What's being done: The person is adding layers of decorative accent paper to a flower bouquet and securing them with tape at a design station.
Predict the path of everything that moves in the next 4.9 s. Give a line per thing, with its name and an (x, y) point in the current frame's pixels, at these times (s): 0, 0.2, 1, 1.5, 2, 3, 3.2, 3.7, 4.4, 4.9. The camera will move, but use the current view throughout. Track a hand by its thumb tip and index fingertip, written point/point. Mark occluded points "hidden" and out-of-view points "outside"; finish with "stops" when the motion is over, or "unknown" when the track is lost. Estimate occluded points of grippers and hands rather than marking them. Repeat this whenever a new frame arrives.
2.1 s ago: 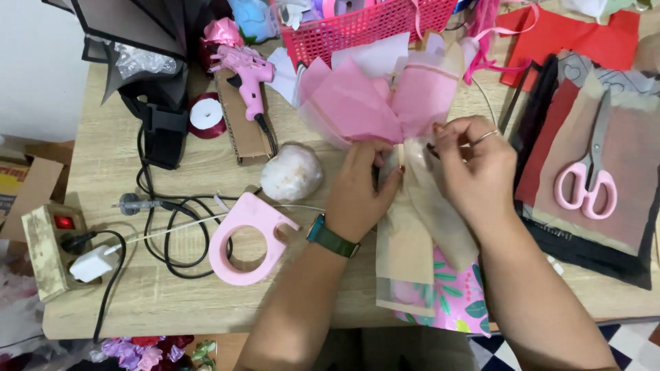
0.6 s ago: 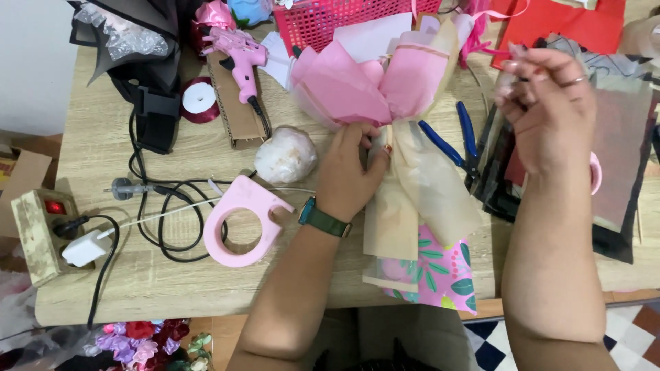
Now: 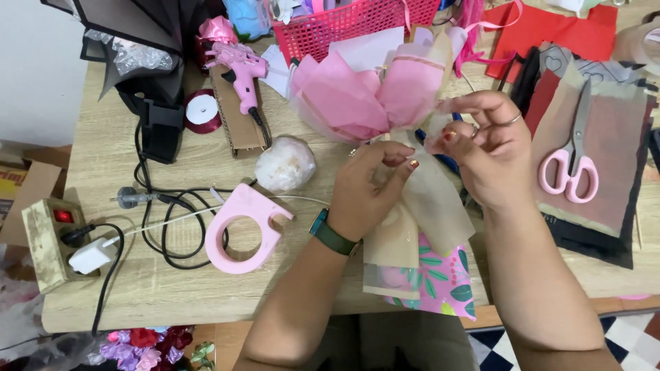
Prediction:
white ball of wadded tape: (285, 165) (285, 165) (285, 165) (285, 165) (285, 165) (285, 165) (285, 165) (285, 165) (286, 156) (303, 135)
strip of clear tape: (431, 139) (434, 148) (408, 159) (424, 136) (400, 158) (405, 167) (398, 160) (419, 158) (465, 140) (462, 141)
left hand: (410, 164)/(410, 154) (418, 172)/(421, 161) (401, 182)/(403, 166) (398, 168)/(397, 160) (393, 160)/(396, 154) (396, 167)/(399, 165) (384, 162)/(388, 157) (407, 179)/(408, 174) (310, 162)/(269, 139) (330, 157)/(276, 114)
right hand: (448, 133)/(459, 111) (453, 123)/(477, 105) (417, 145)/(442, 100) (448, 117)/(455, 88) (408, 165)/(405, 159) (410, 178)/(411, 170) (411, 170)/(407, 154) (427, 150)/(425, 125) (482, 135)/(523, 80) (469, 140)/(529, 82)

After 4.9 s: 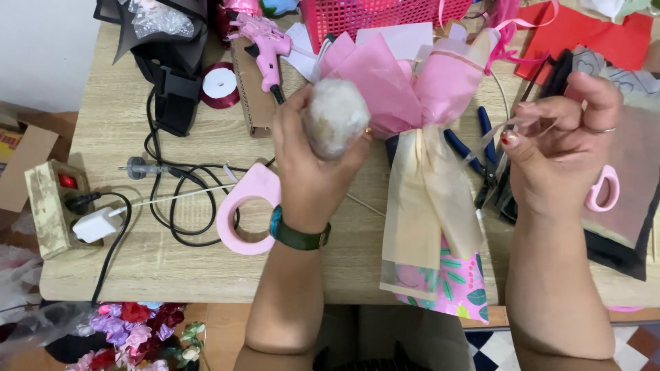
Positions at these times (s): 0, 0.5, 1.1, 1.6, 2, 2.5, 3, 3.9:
white ball of wadded tape: (335, 117) (410, 148) (423, 149) (426, 153) (428, 153) (430, 154) (432, 151) (441, 162)
strip of clear tape: (497, 138) (495, 156) (492, 154) (480, 144) (490, 165) (482, 160) (490, 159) (504, 135)
left hand: (362, 143)/(310, 93) (371, 122)/(405, 115) (423, 162)/(414, 123) (412, 153)/(413, 130) (410, 150)/(412, 127) (408, 149)/(416, 129) (435, 169)/(419, 133) (452, 189)/(431, 138)
right hand: (504, 138)/(578, 82) (504, 163)/(579, 91) (497, 166)/(571, 95) (484, 153)/(546, 100) (498, 199)/(545, 125) (480, 183)/(532, 120) (489, 176)/(540, 119) (627, 117)/(543, 81)

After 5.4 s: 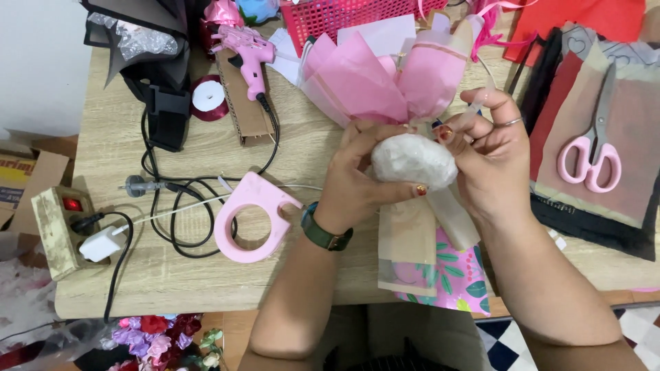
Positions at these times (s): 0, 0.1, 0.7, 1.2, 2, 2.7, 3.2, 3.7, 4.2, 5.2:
white ball of wadded tape: (415, 162) (419, 148) (390, 149) (394, 153) (400, 155) (389, 154) (389, 159) (391, 165) (394, 153) (325, 155)
strip of clear tape: (443, 130) (447, 130) (426, 152) (450, 138) (429, 129) (418, 135) hidden hidden hidden hidden
left hand: (423, 192)/(405, 130) (419, 179)/(392, 106) (422, 175)/(389, 113) (421, 179)/(386, 125) (432, 175)/(403, 130) (417, 159)/(397, 130) (411, 160)/(393, 142) (397, 148)/(385, 144) (408, 149)/(394, 117) (313, 143)/(304, 123)
right hand: (443, 133)/(467, 100) (448, 130)/(479, 100) (436, 142)/(442, 144) (473, 123)/(463, 124) (433, 132)/(436, 125) (418, 142)/(428, 129) (416, 153)/(431, 102) (419, 147)/(420, 117) (398, 172)/(413, 125) (458, 99)/(455, 88)

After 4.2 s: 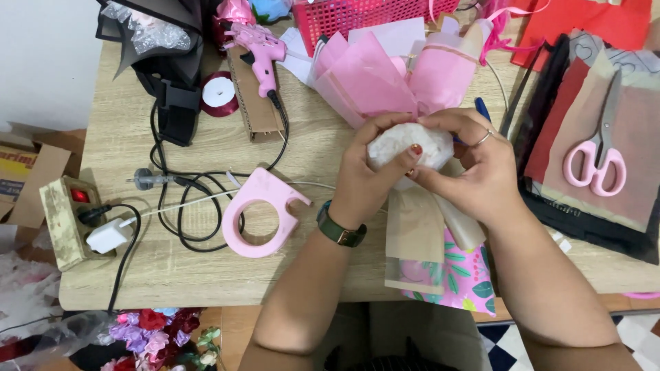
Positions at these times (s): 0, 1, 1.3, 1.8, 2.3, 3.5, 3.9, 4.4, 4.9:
white ball of wadded tape: (410, 147) (339, 151) (329, 154) (309, 160) stops
pink paper-wrapped bouquet: (414, 107) (414, 107) (414, 107) (396, 132) (375, 125) (402, 140) (407, 141) (412, 140) (419, 142)
strip of clear tape: hidden (461, 93) (433, 105) (426, 93) (351, 68) (483, 106) (509, 78) (474, 45) (449, 90)
left hand: (421, 145)/(406, 114) (323, 138)/(314, 119) (357, 107)/(321, 79) (355, 80)/(340, 61) (345, 75)/(337, 61) (423, 158)/(408, 129) (428, 160)/(414, 125) (426, 163)/(420, 134) (427, 167)/(424, 136)
right hand: (409, 169)/(426, 122) (470, 98)/(467, 87) (449, 115)/(438, 98) (436, 102)/(431, 79) (364, 76)/(357, 62) (520, 95)/(532, 89) (532, 80)/(536, 72) (474, 65)/(501, 17) (461, 63)/(499, 33)

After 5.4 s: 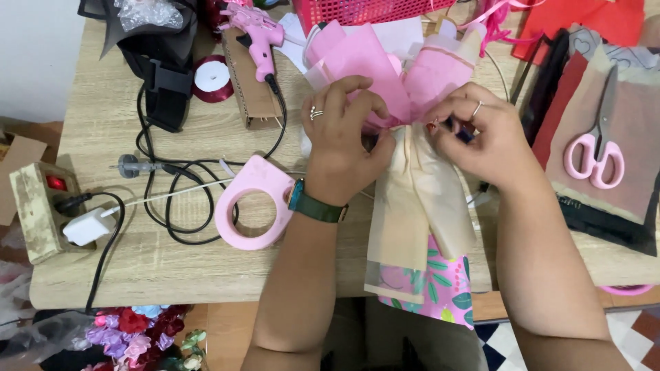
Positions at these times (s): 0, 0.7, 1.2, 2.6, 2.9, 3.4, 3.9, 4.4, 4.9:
pink paper-wrapped bouquet: (406, 132) (414, 135) (421, 119) (418, 126) (417, 124) (417, 126) (417, 129) (420, 131) (424, 133)
folded beige accent paper: (399, 216) (398, 219) (415, 195) (434, 208) (432, 206) (430, 205) (434, 208) (441, 214) (446, 214)
left hand: (382, 136)/(383, 119) (402, 162)/(378, 135) (424, 150)/(392, 105) (426, 152)/(404, 112) (425, 151)/(403, 111) (424, 152)/(400, 112) (426, 157)/(402, 121) (428, 162)/(406, 122) (441, 165)/(410, 123)
right hand: (435, 127)/(430, 121) (449, 141)/(451, 153) (459, 135)/(465, 121) (443, 125)/(448, 104) (447, 115)/(454, 116) (448, 110)/(463, 110) (434, 139)/(442, 112) (438, 125)/(442, 102) (432, 139)/(433, 117)

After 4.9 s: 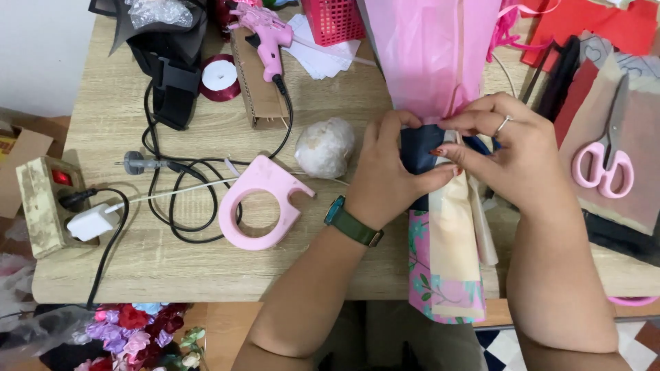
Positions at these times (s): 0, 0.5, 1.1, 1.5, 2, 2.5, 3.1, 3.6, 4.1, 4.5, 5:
pink paper-wrapped bouquet: (433, 139) (433, 137) (431, 138) (431, 137) (429, 139) (420, 144) (412, 145) (412, 145) (412, 145) (412, 145) (418, 142)
folded beige accent paper: (454, 223) (456, 220) (456, 222) (449, 224) (447, 230) (465, 221) (457, 226) (433, 226) (417, 229) (404, 226) (418, 231)
strip of clear tape: (441, 136) (448, 130) (447, 130) (448, 133) (449, 132) (450, 130) (439, 143) (427, 148) (436, 139) (451, 131) (444, 133)
left hand: (450, 172)/(419, 129) (430, 152)/(416, 127) (441, 153)/(414, 130) (437, 151)/(419, 129) (429, 149)/(416, 130) (412, 146)/(395, 129) (440, 149)/(402, 183) (412, 170)/(409, 176) (409, 167)/(403, 178) (399, 164)/(389, 175) (398, 170)/(421, 153)
right hand: (441, 146)/(443, 124) (460, 136)/(450, 122) (449, 166)/(454, 120) (454, 149)/(463, 106) (451, 139)/(464, 112) (461, 131)/(477, 105) (452, 139)/(465, 118) (438, 152)/(456, 124) (452, 141)/(471, 117) (470, 129)/(496, 107) (468, 132)/(451, 118)

